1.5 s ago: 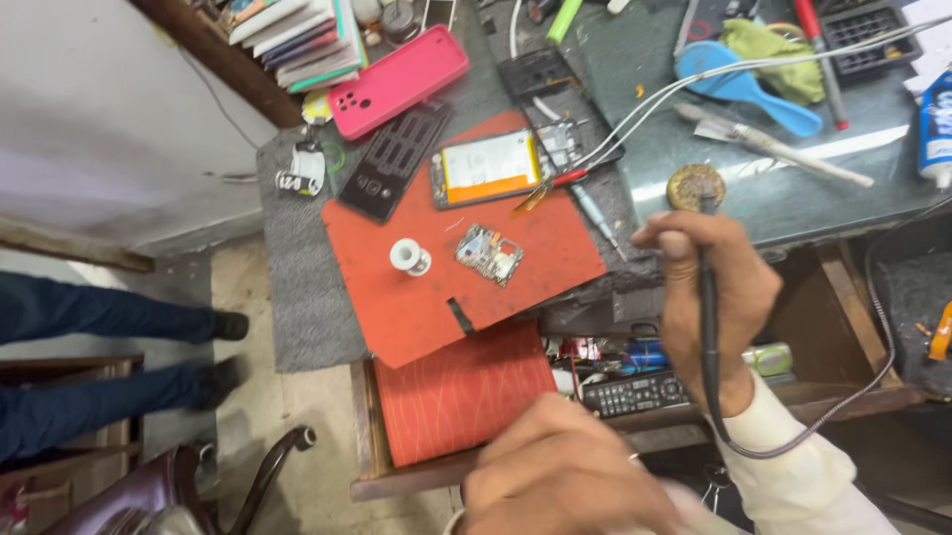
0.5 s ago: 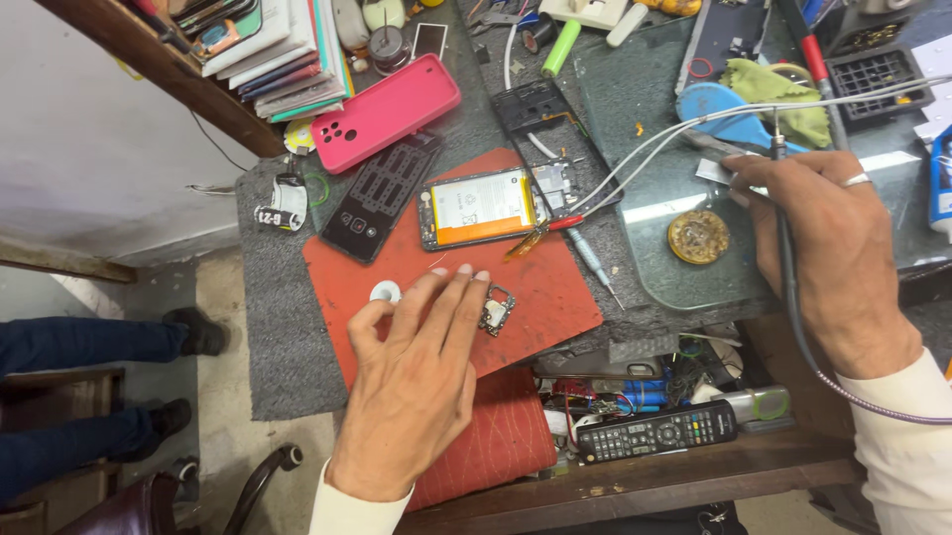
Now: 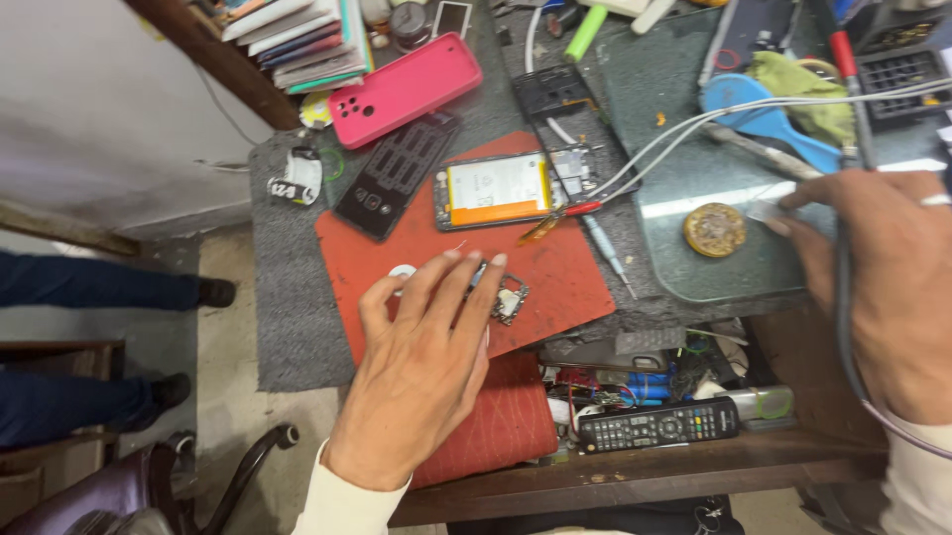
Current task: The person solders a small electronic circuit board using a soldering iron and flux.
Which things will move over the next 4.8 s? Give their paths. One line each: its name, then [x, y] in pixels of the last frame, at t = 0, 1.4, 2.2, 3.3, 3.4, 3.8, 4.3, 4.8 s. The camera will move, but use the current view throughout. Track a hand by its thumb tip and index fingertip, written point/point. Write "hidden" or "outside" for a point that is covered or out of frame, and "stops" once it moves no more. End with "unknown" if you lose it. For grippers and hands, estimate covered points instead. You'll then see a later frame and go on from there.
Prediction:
black soldering iron: [848, 230] [856, 308] [848, 319] [777, 262] [771, 263] [763, 262] [765, 265] [684, 331]
small phone circuit board: [500, 296] [503, 312] [500, 312] [498, 311] [497, 311] [497, 309] [495, 311] [484, 320]
metal razor blade: [765, 213] [780, 259] [771, 266] [701, 205] [695, 205] [685, 208] [684, 212] [585, 291]
left hand: [483, 340]/[487, 260] [508, 361]/[477, 275] [509, 357]/[470, 300] [505, 353]/[468, 305] [505, 353]/[469, 305] [503, 350]/[469, 302] [504, 352]/[468, 306] [484, 354]/[459, 309]
right hand: [779, 229]/[790, 205] [792, 271]/[809, 245] [785, 287]/[802, 255] [721, 217]/[723, 198] [717, 215]/[720, 199] [710, 220]/[715, 209] [706, 219]/[712, 212] [633, 286]/[627, 276]

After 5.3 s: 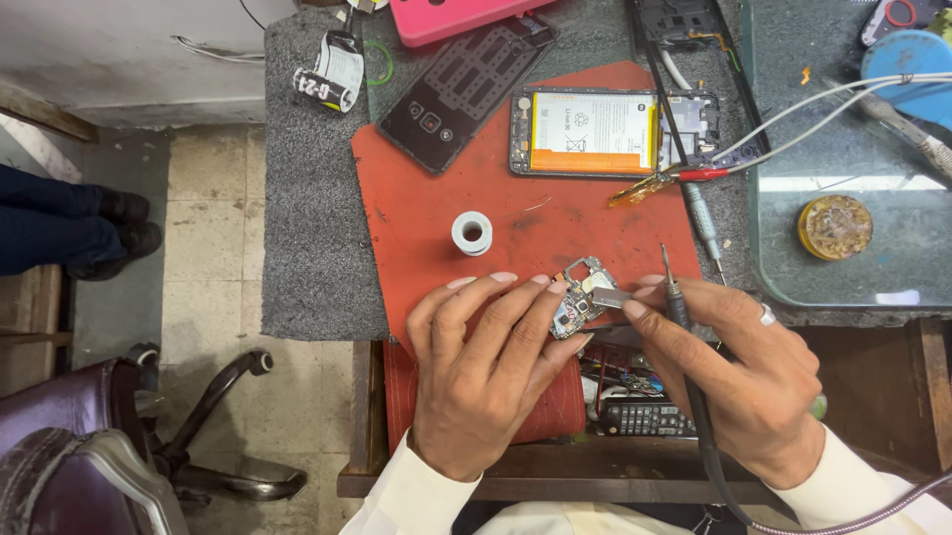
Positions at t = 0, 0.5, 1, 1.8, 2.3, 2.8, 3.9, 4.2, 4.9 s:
black soldering iron: [693, 379] [681, 387] [694, 392] [748, 375] [823, 382] [759, 408] [749, 397] stops
small phone circuit board: [582, 297] [578, 300] [573, 303] [620, 312] stops
metal razor blade: [611, 299] [604, 300] [615, 305] [648, 303] [624, 308] [615, 286] [607, 277] stops
left hand: [576, 337]/[553, 284] [573, 341]/[550, 298] [572, 344]/[548, 300] [602, 347]/[608, 312] [607, 319]/[636, 272] [597, 291]/[611, 255] [591, 282]/[605, 250] stops
right hand: [640, 326]/[633, 301] [637, 329]/[620, 306] [651, 336]/[632, 314] [673, 312]/[699, 305] [736, 335]/[760, 303] [691, 360]/[704, 332] [661, 348]/[667, 323] [659, 351]/[664, 322] [655, 351]/[659, 321]

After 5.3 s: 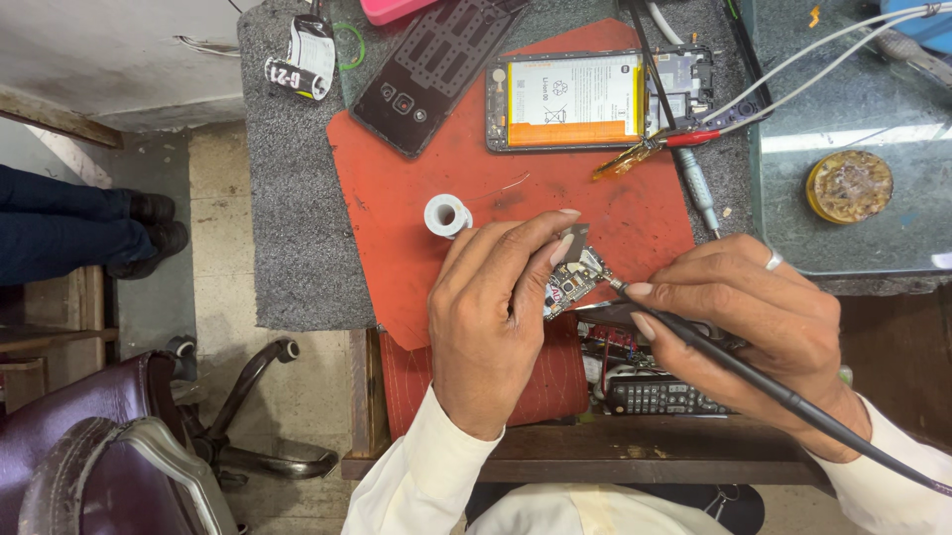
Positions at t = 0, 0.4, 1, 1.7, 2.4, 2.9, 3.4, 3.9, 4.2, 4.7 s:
black soldering iron: [729, 360] [726, 350] [708, 368] [700, 360] [697, 362] [702, 364] [707, 354] [702, 357] [733, 350] [757, 328]
small phone circuit board: [571, 281] [571, 281] [571, 281] [544, 267] [546, 266] [548, 265] [548, 264] [549, 263] [553, 260] [558, 257]
metal razor blade: [573, 244] [475, 259] [372, 210] stops
left hand: [557, 246]/[566, 212] [466, 268]/[458, 240] [514, 318]/[468, 251] [541, 319]/[511, 243] [545, 316]/[513, 248] [547, 318]/[512, 251] [548, 319]/[513, 253] [548, 318]/[514, 254] [546, 319]/[517, 254] [587, 323]/[520, 246]
right hand: [639, 318]/[640, 287] [651, 306]/[658, 279] [632, 311]/[632, 294] [627, 313]/[623, 287] [628, 310]/[624, 286] [632, 310]/[631, 287] [629, 309]/[623, 283] [632, 310]/[628, 283] [660, 313]/[664, 281] [691, 317]/[693, 287]

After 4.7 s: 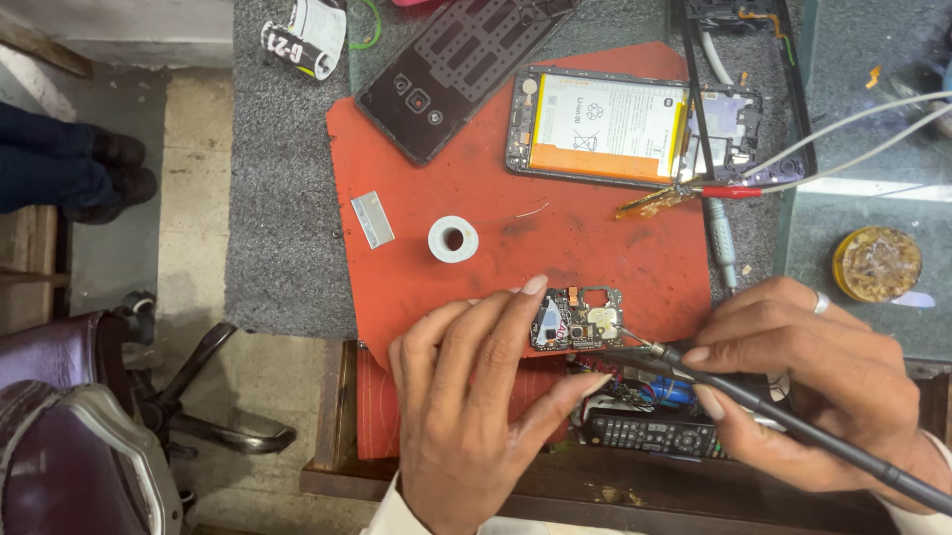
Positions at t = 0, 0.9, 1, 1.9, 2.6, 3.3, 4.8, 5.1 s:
black soldering iron: [773, 413] [769, 410] [772, 413] [756, 422] [749, 418] stops
left hand: [589, 376]/[530, 288] [611, 357]/[531, 271] [602, 364]/[535, 268] [586, 367]/[525, 281] [581, 364]/[529, 287] stops
right hand: [701, 385]/[710, 355] [692, 375]/[699, 347] [694, 381]/[701, 353] [678, 384]/[684, 362] [672, 381]/[674, 358] stops

